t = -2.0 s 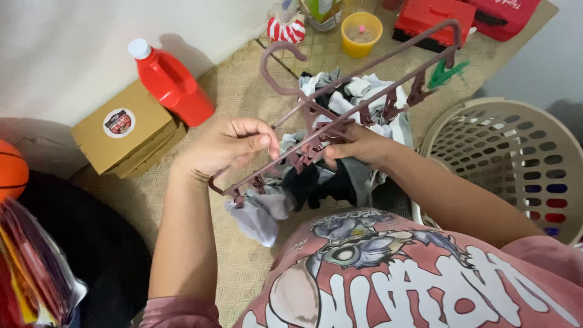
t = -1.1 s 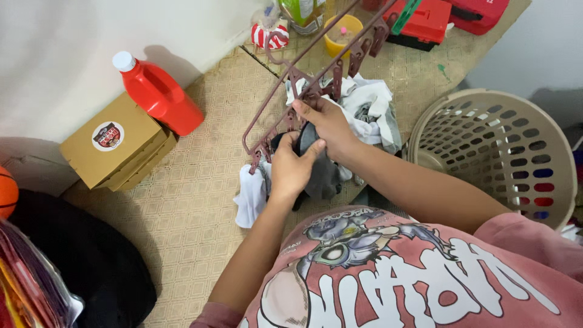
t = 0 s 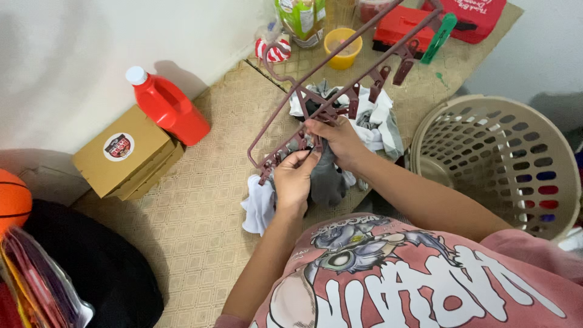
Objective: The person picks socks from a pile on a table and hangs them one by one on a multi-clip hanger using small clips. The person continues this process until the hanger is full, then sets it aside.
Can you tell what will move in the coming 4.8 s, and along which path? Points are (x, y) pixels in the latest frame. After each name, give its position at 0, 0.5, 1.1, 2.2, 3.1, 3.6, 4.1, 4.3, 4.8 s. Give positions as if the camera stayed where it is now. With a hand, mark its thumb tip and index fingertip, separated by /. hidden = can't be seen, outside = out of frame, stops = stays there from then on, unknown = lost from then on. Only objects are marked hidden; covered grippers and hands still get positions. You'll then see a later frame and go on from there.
mauve multi-clip hanger: (332, 96) (323, 100) (275, 139) (250, 139) (249, 129) (246, 126) (262, 117) (265, 119) (297, 124)
gray sock: (326, 178) (325, 181) (324, 164) (281, 162) (281, 148) (280, 146) (289, 136) hidden hidden
long white sock: hidden hidden (354, 116) (348, 106) (360, 72) (384, 70) stops
charcoal sock with black toe: hidden hidden hidden hidden (346, 110) (341, 106) (359, 57) (340, 68) (320, 169)
left hand: (317, 155)/(317, 154) (312, 150)/(310, 150) (251, 157)/(259, 137) (240, 183)/(233, 166) (249, 163)/(241, 154) (250, 162)/(236, 147) (265, 146)/(274, 144) (267, 136)/(278, 133) (298, 132)/(311, 138)
right hand: (311, 123)/(310, 122) (308, 133)/(309, 129) (319, 162)/(310, 147) (352, 137)/(356, 105) (380, 78)/(377, 60) (350, 117)/(342, 106) (368, 50)/(367, 47) (346, 71)/(342, 67) (343, 184)/(350, 171)

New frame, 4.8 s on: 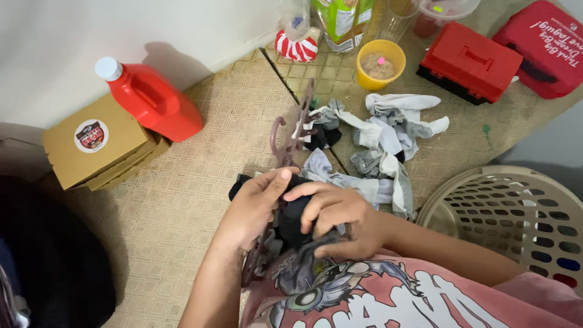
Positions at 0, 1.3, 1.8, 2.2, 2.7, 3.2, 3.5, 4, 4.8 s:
mauve multi-clip hanger: (287, 162) (267, 182) (262, 181) (257, 167) (251, 161) (253, 168) (253, 173) (282, 187) (260, 175)
charcoal sock with black toe: (299, 223) (304, 191) (286, 224) (285, 214) (278, 203) (276, 207) (272, 208) (275, 215) (279, 225)
charcoal sock with black toe: (323, 137) (323, 137) (323, 137) (323, 137) (315, 146) (343, 123) (342, 178) (311, 211) (313, 189)
left hand: (285, 174)/(300, 178) (267, 214)/(271, 214) (271, 211)/(270, 208) (268, 197)/(266, 195) (260, 187)/(266, 183) (260, 187)/(269, 184) (259, 189)/(271, 194) (278, 189)/(292, 198) (268, 198)/(276, 194)
right hand: (316, 256)/(329, 239) (342, 162)/(327, 149) (283, 219)/(282, 211) (290, 208)/(289, 194) (318, 141)/(313, 138) (349, 118)/(342, 119) (340, 139)/(334, 143) (302, 215)/(291, 186) (355, 189)/(345, 174)

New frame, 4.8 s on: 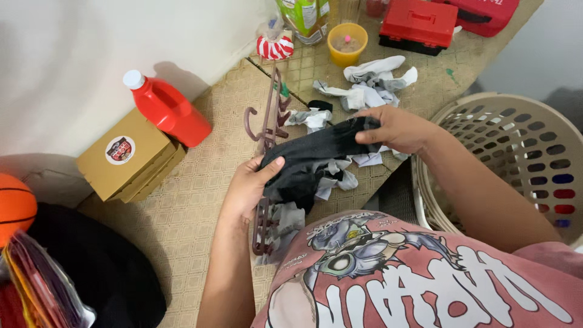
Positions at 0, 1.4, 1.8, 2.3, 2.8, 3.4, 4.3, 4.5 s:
mauve multi-clip hanger: (270, 144) (279, 148) (281, 139) (294, 137) (286, 140) (277, 138) (286, 137) (278, 134)
charcoal sock with black toe: (296, 187) (298, 175) (298, 167) hidden hidden hidden hidden (293, 171)
charcoal sock with black toe: (321, 148) (332, 155) (347, 160) (315, 175) (312, 173) (308, 167) (315, 178) (326, 185)
left hand: (281, 162)/(288, 160) (284, 156)/(292, 164) (289, 156)/(293, 152) (303, 160)/(304, 151) (303, 162)/(304, 154) (295, 160)/(297, 153) (294, 156)/(294, 156) (278, 152)/(279, 148)
right hand: (359, 138)/(347, 129) (336, 140)/(333, 128) (347, 151)/(337, 138) (323, 164)/(316, 149) (319, 168)/(322, 161) (318, 151)/(321, 143) (330, 166)/(328, 158) (335, 175)/(335, 167)

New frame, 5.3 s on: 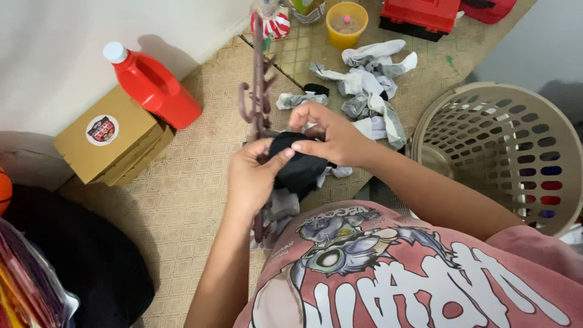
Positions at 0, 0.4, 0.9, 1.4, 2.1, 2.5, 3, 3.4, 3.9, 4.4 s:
mauve multi-clip hanger: (259, 118) (171, 115) (174, 131) (204, 129) (202, 133) (212, 128) (216, 127) (211, 134) (192, 145) (162, 152)
charcoal sock with black toe: (296, 169) (231, 161) (226, 169) (254, 169) (249, 165) (256, 158) (261, 161) (260, 167) (243, 178) (207, 196)
charcoal sock with black toe: (299, 162) (236, 161) (231, 169) (257, 169) (253, 165) (260, 158) (264, 161) (263, 168) (247, 178) (210, 196)
gray sock with black heel and toe: hidden hidden (335, 154) (347, 124) (349, 143) (349, 143) (349, 143) (349, 143) hidden hidden
white and gray sock with black tip: (302, 97) (302, 97) (302, 97) (302, 97) (302, 97) (290, 127) (285, 130) stops
white sock with black toe: hidden hidden hidden (362, 80) (362, 80) (362, 80) (351, 87) (334, 59) (298, 97) (298, 97)
white sock with black cuff: hidden hidden hidden hidden hidden hidden hidden hidden (356, 149) (346, 98)
left hand: (290, 151)/(287, 146) (204, 143)/(198, 131) (208, 163)/(202, 154) (231, 161)/(229, 152) (232, 160)/(231, 158) (240, 153)/(240, 150) (244, 155)/(244, 151) (240, 162)/(240, 159) (220, 171)/(221, 168) (188, 187)/(190, 180)
right hand: (298, 148)/(295, 125) (332, 174)/(330, 169) (332, 176)/(325, 170) (351, 110)/(349, 108) (340, 85)/(334, 91) (301, 138)/(302, 138) (360, 107)/(363, 88) (358, 52)/(350, 38) (346, 195)/(328, 160) (358, 99)/(355, 92)

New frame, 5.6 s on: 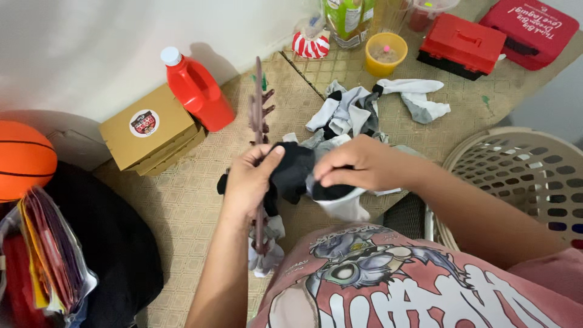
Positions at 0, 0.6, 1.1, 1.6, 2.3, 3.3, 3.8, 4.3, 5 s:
mauve multi-clip hanger: (259, 138) (289, 137) (288, 134) (309, 131) (333, 136) (342, 124) (338, 126) (338, 126) (333, 123)
charcoal sock with black toe: (291, 170) (304, 172) (315, 174) (326, 170) (375, 173) (338, 164) (340, 166) (342, 167) (336, 173)
charcoal sock with black toe: (291, 170) (304, 172) (315, 174) (326, 170) (375, 173) (338, 164) (340, 166) (342, 167) (336, 173)
white sock with black cuff: (339, 193) (320, 177) (329, 190) (339, 187) (395, 188) (350, 188) (349, 189) (347, 190) (351, 186)
left hand: (281, 150)/(285, 153) (308, 168)/(311, 163) (306, 156)/(311, 157) (333, 178)/(332, 166) (274, 180)/(278, 186) (314, 138)/(301, 130) (342, 162)/(344, 166) (334, 166)/(334, 167) (330, 160)/(326, 163)
right hand: (328, 183)/(323, 178) (309, 162)/(314, 151) (337, 195)/(332, 180) (331, 175)/(333, 150) (364, 154)/(363, 129) (337, 132)/(332, 140) (338, 134)/(333, 140) (339, 138)/(335, 146) (333, 146)/(330, 149)

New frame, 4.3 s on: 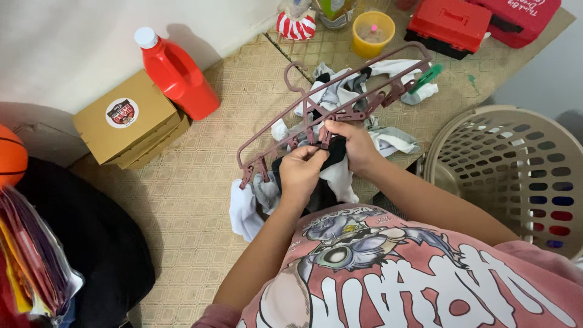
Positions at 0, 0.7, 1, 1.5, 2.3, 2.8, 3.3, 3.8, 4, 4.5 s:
mauve multi-clip hanger: (328, 111) (323, 109) (332, 113) (334, 116) (133, 107) (176, 134) (214, 127) (276, 123) (276, 124) (269, 128)
gray sock: hidden hidden (311, 184) (321, 182) (196, 158) (245, 181) (256, 174) hidden hidden hidden
charcoal sock with black toe: (332, 153) (327, 160) (324, 163) (331, 156) (192, 130) (237, 153) (253, 152) hidden hidden hidden
charcoal sock with black toe: (332, 153) (327, 160) (324, 163) (331, 156) (192, 130) (237, 153) (253, 152) hidden hidden hidden
white sock with black cuff: (339, 177) (343, 172) (344, 177) (346, 177) (210, 121) (258, 147) (271, 150) hidden hidden hidden
pale lavender sock: hidden hidden hidden hidden (313, 166) (345, 140) (344, 134) (315, 170) (307, 165) (304, 176)
left hand: (325, 152)/(325, 154) (320, 146)/(317, 150) (296, 134)/(271, 123) (300, 147)/(302, 148) (111, 168)/(108, 155) (155, 182)/(154, 169) (235, 175)/(232, 157) (302, 172)/(298, 170) (300, 171)/(295, 171) (285, 176)/(280, 169)
right hand: (329, 124)/(325, 132) (324, 132)/(320, 136) (326, 130)/(320, 141) (343, 124)/(334, 123) (344, 183)/(335, 162) (360, 125)/(358, 119) (345, 138)/(343, 129) (313, 173)/(303, 166) (309, 167)/(304, 157) (289, 179)/(284, 160)

